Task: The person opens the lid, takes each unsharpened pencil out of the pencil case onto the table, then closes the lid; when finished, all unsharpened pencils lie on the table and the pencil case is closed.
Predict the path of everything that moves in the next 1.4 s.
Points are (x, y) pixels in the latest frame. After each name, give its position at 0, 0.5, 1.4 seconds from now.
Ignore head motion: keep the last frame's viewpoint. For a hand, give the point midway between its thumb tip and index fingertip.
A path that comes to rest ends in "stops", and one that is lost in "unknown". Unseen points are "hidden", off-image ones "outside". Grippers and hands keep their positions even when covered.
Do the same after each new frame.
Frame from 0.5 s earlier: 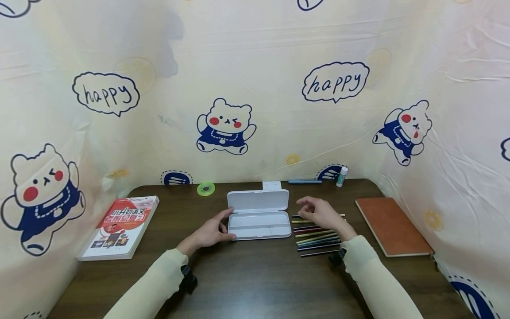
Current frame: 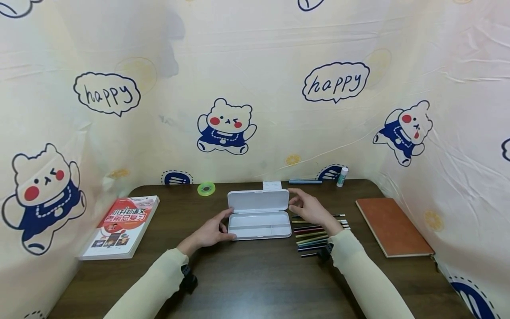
right hand: (280, 199) (281, 201) (278, 223)

